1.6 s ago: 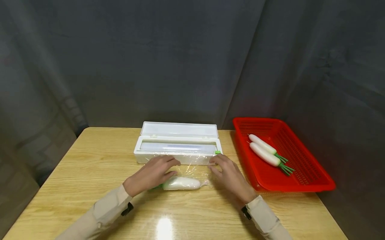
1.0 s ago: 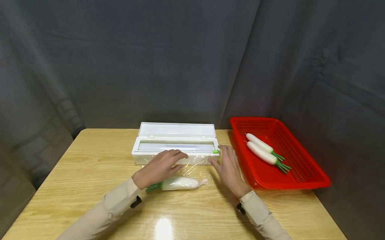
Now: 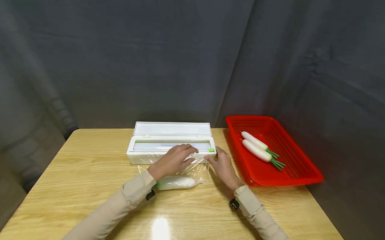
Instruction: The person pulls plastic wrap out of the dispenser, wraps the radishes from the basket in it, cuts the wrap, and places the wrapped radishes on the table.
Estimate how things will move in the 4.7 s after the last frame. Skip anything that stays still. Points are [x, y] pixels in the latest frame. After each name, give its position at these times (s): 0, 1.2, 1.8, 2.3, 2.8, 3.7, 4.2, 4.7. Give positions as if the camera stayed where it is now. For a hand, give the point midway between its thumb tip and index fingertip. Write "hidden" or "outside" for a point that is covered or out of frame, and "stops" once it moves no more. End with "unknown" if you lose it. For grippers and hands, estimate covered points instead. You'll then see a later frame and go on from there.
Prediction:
green slide cutter: [211, 150] [211, 150] [213, 149] [211, 149] [206, 150] [198, 150] [196, 150] [191, 150]
left hand: [198, 157] [213, 151] [216, 151] [211, 151] [207, 151] [200, 152] [197, 152] [192, 152]

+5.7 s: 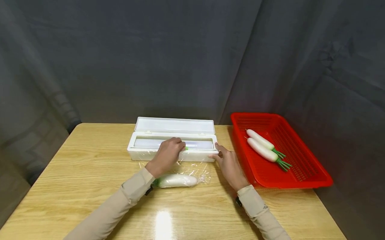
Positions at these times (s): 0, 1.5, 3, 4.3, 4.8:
clear plastic wrap sheet: [178, 169] [178, 169] [178, 169] [178, 169] [164, 172]
green slide cutter: [185, 148] [174, 148] [139, 147] hidden hidden
left hand: [187, 150] [173, 149] [139, 148] [133, 149] [138, 153]

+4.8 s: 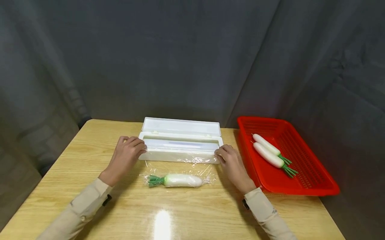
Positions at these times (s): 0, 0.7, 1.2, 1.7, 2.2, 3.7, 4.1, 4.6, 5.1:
clear plastic wrap sheet: [179, 169] [180, 169] [180, 169] [180, 172] [180, 174] [181, 181] [180, 184] stops
left hand: [146, 151] [145, 151] [144, 153] [145, 158] [145, 169] [147, 191] [157, 186] [162, 189] [163, 189]
right hand: [218, 156] [222, 159] [223, 160] [225, 164] [228, 174] [223, 187] [205, 186] [203, 189] [205, 190]

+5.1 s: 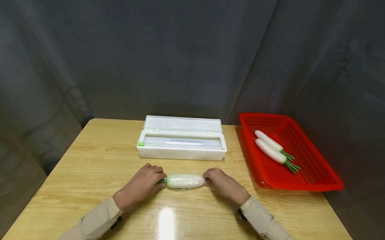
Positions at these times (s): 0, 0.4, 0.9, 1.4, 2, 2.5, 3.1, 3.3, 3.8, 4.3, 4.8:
left hand: [166, 186] [160, 187] [159, 185] [154, 184] [149, 187] [149, 170] [164, 186] stops
right hand: [207, 187] [209, 187] [213, 188] [217, 190] [217, 187] [210, 183] [207, 184] [209, 184] [203, 190] [201, 192] [194, 191]

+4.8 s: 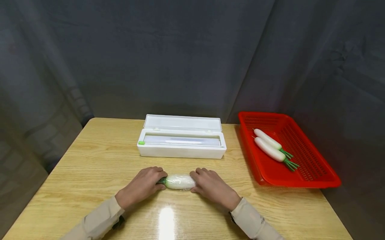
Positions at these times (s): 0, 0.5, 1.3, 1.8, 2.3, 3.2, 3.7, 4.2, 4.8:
white radish with green stalks: [179, 182] [181, 182] [168, 165] [139, 153] [112, 146] [111, 149] [111, 150] [111, 154] [113, 151]
clear plastic wrap sheet: [180, 182] [183, 182] [170, 164] [140, 150] [113, 143] [111, 147] [111, 148] [111, 152] [114, 149]
left hand: [168, 185] [182, 185] [167, 168] [142, 150] [115, 145] [112, 151] [112, 153] [113, 155] [124, 142]
right hand: [194, 189] [192, 187] [198, 166] [205, 159] [214, 154] [217, 150] [216, 149] [213, 147] [213, 147]

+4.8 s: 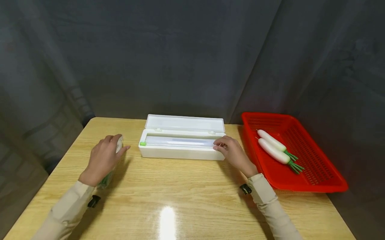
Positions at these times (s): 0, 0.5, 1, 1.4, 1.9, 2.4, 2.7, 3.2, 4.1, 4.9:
left hand: [125, 143] [151, 143] [154, 146] [153, 145] [152, 143] [152, 141] [152, 140] [150, 139] [151, 136] [151, 135]
right hand: [216, 148] [216, 148] [216, 148] [217, 148] [218, 146] [218, 145] [219, 144] [220, 143] [223, 140] [225, 140]

